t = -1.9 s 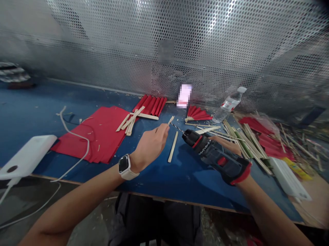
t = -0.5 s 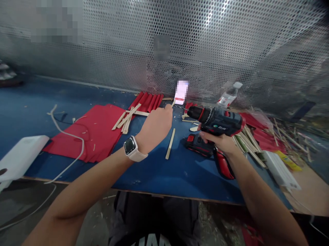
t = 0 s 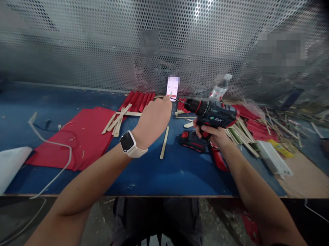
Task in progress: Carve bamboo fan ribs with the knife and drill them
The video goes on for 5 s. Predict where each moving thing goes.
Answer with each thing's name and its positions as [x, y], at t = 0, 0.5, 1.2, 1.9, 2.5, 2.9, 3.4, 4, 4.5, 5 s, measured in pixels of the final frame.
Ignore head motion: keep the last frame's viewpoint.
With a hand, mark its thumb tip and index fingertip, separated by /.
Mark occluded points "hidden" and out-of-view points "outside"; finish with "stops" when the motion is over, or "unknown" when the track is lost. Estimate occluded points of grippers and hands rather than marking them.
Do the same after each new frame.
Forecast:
black and red cordless drill: [210, 118] [210, 118] [211, 118] [220, 117] [211, 117] stops
flat bamboo fan rib: [169, 97] [170, 97] [157, 116] [164, 132] stops
left hand: [167, 101]/[164, 102] [167, 103]/[169, 104] [156, 118]/[156, 124] [162, 134]/[161, 138] [164, 135]/[162, 139] stops
right hand: [199, 127]/[196, 123] [195, 123]/[197, 127] [195, 123]/[196, 124] [203, 121]/[201, 121] [200, 123]/[203, 125] [199, 124]/[203, 124] [198, 124]/[198, 125] [204, 122]/[201, 114] [202, 122]/[200, 119] [199, 123]/[195, 125]

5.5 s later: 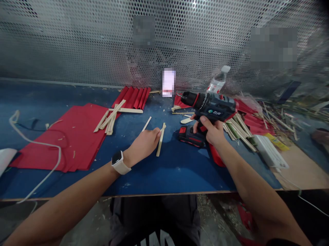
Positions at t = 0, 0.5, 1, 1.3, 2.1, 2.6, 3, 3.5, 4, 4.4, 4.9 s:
black and red cordless drill: [208, 111] [208, 112] [208, 112] [208, 111] [208, 112] [230, 105] [233, 106] [231, 105] [215, 110] [212, 106] [214, 106]
right hand: [199, 117]/[197, 116] [194, 119]/[194, 119] [194, 118]/[194, 120] [194, 118]/[194, 118] [190, 117]/[199, 117] [213, 105]/[218, 110] [216, 104]/[220, 111] [220, 102]/[218, 106] [204, 120]/[202, 116] [202, 110]/[201, 111] [202, 109]/[210, 108]

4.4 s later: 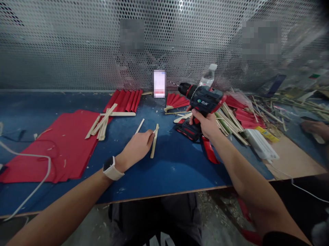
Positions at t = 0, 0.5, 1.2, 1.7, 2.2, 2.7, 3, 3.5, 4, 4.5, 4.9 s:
black and red cordless drill: [201, 105] [203, 105] [203, 105] [203, 104] [203, 104] [204, 104] [204, 104] [204, 104] [204, 104] [204, 105] [195, 114]
flat bamboo fan rib: [154, 132] [154, 132] [154, 132] [154, 132] [154, 132] [153, 132] [154, 132] [154, 132] [154, 132] [154, 132] [154, 120]
left hand: [153, 134]/[153, 138] [153, 135]/[152, 139] [153, 135]/[152, 139] [153, 135]/[152, 139] [153, 135]/[152, 139] [153, 135]/[152, 139] [153, 135]/[152, 139] [154, 135]/[152, 139] [154, 135]/[153, 139] [153, 135]/[152, 139] [162, 132]/[160, 119]
right hand: [191, 109]/[192, 110] [192, 108]/[200, 107] [189, 110]/[192, 111] [190, 109]/[193, 107] [193, 107]/[194, 108] [193, 107]/[194, 110] [193, 106]/[193, 113] [194, 107]/[193, 113] [194, 107]/[193, 112] [194, 107]/[195, 111] [192, 119]/[187, 116]

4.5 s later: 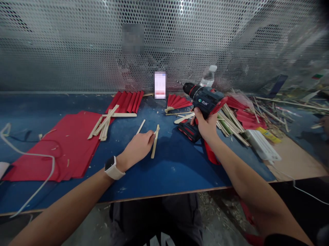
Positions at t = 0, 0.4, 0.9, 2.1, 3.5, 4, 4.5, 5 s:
black and red cordless drill: [204, 105] [195, 114] stops
flat bamboo fan rib: [155, 133] [155, 120] hidden hidden hidden hidden hidden [152, 142]
left hand: [154, 135]/[153, 139] [162, 133]/[161, 120] [182, 104]/[185, 101] [164, 93]/[180, 94] [165, 104]/[169, 111] [166, 111]/[164, 109] [176, 131]/[176, 128] [180, 137]/[181, 136]
right hand: [194, 107]/[195, 112] [192, 119]/[187, 116] [191, 121]/[185, 117] [190, 120]/[186, 119] [188, 123]/[187, 120] [187, 122]/[186, 122] [188, 123]/[186, 125] [187, 121]/[187, 126]

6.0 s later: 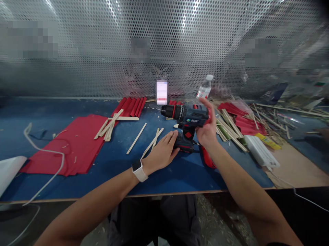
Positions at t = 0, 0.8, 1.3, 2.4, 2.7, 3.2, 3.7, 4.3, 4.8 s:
flat bamboo fan rib: [151, 144] [151, 144] [155, 135] [153, 125] [152, 123] [155, 125] stops
left hand: [179, 148]/[180, 132] [162, 144]/[162, 137] [155, 144]/[153, 143] [152, 132]/[150, 135] [151, 131]/[149, 134] [151, 131]/[147, 132] [152, 132]/[150, 136] [153, 134]/[151, 138] [153, 134]/[151, 139]
right hand: [204, 125]/[191, 106] [180, 128]/[177, 126] [179, 126]/[177, 129] [178, 127]/[180, 133] [178, 125]/[177, 128] [177, 125]/[178, 124] [182, 129]/[179, 125] [188, 134]/[182, 130] [187, 136]/[182, 130]

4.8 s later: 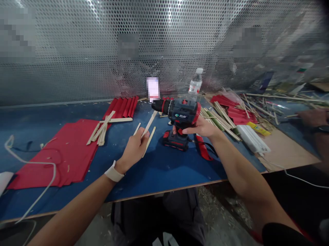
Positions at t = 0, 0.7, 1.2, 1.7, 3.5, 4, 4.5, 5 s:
black and red cordless drill: [179, 116] [167, 117] [158, 117] [145, 117] [175, 110] [180, 109] stops
flat bamboo fan rib: [149, 124] [150, 128] [146, 134] hidden [146, 122] stops
left hand: [148, 133]/[146, 139] [151, 134]/[149, 140] [162, 139]/[155, 138] unknown
right hand: [182, 132]/[176, 126] [167, 136]/[170, 124] [164, 135]/[166, 130] [172, 134]/[165, 128] [167, 119]/[167, 109] [172, 111]/[173, 114] [170, 114]/[171, 115] [170, 112]/[175, 119]

